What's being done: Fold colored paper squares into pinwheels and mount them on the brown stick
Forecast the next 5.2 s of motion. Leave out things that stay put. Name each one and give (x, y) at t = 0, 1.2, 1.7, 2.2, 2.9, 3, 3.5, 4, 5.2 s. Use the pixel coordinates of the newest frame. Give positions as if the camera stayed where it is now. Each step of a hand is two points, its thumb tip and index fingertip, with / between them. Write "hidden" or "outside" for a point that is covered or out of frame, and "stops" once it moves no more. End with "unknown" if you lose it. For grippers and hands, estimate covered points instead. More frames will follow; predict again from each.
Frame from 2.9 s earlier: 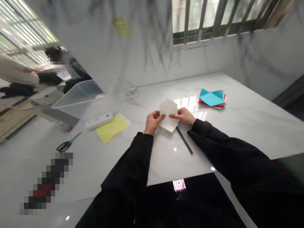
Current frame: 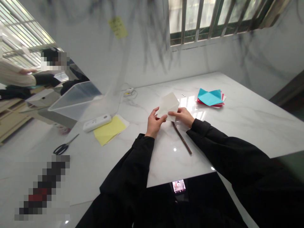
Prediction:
white folded paper square: (168, 108) (163, 115) (165, 116) (164, 115) (165, 118) stops
left hand: (168, 115)/(160, 107) (161, 115)/(159, 108) (163, 115)/(161, 109) (162, 115)/(159, 111) (163, 116)/(162, 114) stops

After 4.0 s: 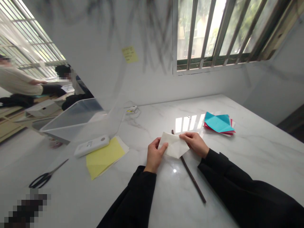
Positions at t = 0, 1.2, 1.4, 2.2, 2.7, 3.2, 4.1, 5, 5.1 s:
right hand: (179, 135)/(179, 139) (174, 146)/(173, 147) (174, 146)/(174, 147) (176, 146)/(176, 146) (177, 146)/(177, 146) (177, 146)/(177, 146) (188, 132)/(188, 131) (193, 116)/(193, 116) (194, 116)/(193, 116)

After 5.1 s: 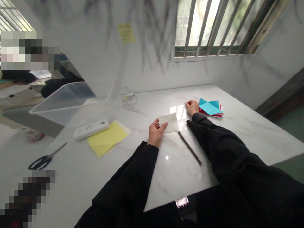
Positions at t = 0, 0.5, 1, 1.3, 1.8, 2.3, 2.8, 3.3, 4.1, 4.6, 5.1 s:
white folded paper square: (169, 123) (168, 123) (168, 124) (168, 124) (169, 124) (169, 123) (170, 123) (170, 122) (170, 123) (169, 123) (178, 115)
small metal thumbtack: hidden hidden (179, 115) (172, 122) (170, 124) (170, 124) hidden hidden hidden hidden hidden
right hand: (187, 103)/(187, 104) (186, 111)/(186, 112) (180, 113)/(181, 113) (173, 122)/(173, 123) (171, 124)/(171, 124) (171, 124)/(171, 125) (171, 123)/(172, 124) (171, 122)/(173, 114) (171, 122)/(170, 120) (170, 123)/(169, 120) (178, 116)/(176, 114)

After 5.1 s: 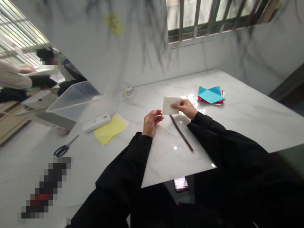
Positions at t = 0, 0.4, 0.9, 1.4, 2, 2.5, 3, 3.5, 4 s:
white folded paper square: (171, 106) (180, 103) (179, 105) (181, 110) (180, 110) (180, 110) (178, 110) (180, 108) (175, 107)
brown stick: (181, 133) (177, 131) (161, 127) (160, 132) (158, 129) (158, 129) (159, 129) (159, 129) (155, 133)
left hand: (157, 111)/(160, 112) (172, 114)/(169, 110) (168, 113)/(167, 109) (169, 121)/(171, 113) (170, 121)/(171, 112) (170, 121)/(171, 114) (170, 123)/(171, 115) (169, 121)/(171, 115) (164, 128)/(165, 122)
right hand: (171, 107)/(171, 104) (181, 104)/(179, 102) (180, 106)/(178, 105) (179, 110)/(178, 110) (179, 109)/(178, 110) (179, 109)/(178, 110) (179, 110)/(178, 107) (180, 110)/(179, 105) (180, 109)/(178, 101)

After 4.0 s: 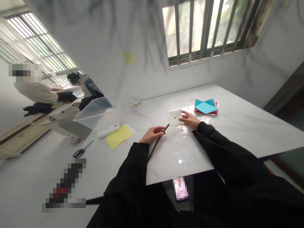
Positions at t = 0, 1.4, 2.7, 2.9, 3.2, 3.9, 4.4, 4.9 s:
white folded paper square: (175, 118) (169, 113) (168, 113) (168, 113) (168, 113) stops
small metal thumbtack: (175, 118) (169, 113) (168, 113) (168, 113) (168, 113) stops
left hand: (165, 135)/(166, 130) (161, 130)/(162, 125) (160, 130)/(160, 125) (161, 130)/(161, 125) stops
right hand: (179, 119)/(178, 112) (176, 135)/(172, 135) (176, 122)/(176, 119) (178, 120)/(181, 115) (173, 144)/(170, 148) (183, 148)/(173, 152) (178, 121)/(179, 116) (178, 148)/(167, 151)

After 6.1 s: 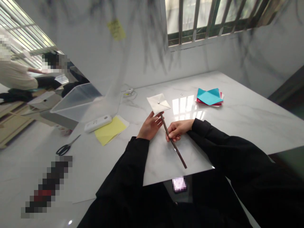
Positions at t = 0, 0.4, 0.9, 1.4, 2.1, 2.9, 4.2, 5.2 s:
white folded paper square: (159, 103) (153, 110) (158, 112) (159, 113) (163, 108) (162, 113) (164, 116) (160, 115)
brown stick: (168, 134) (169, 142) (166, 147) (167, 147) (165, 144) (175, 143) stops
small metal thumbtack: (159, 103) (153, 110) (158, 112) (159, 113) (163, 108) (162, 113) (164, 116) hidden
left hand: (159, 117)/(159, 110) (154, 111)/(155, 108) (156, 111)/(158, 109) (157, 111)/(159, 108) (159, 112)/(158, 111) (163, 114)/(161, 110) (165, 115)/(163, 111) (160, 114)/(158, 112)
right hand: (169, 138)/(168, 142) (172, 145)/(168, 148) (164, 114)/(164, 116) (165, 117)/(165, 115) (168, 112)/(170, 110) (168, 113)/(169, 110) (164, 117)/(165, 117) (168, 147)/(167, 147)

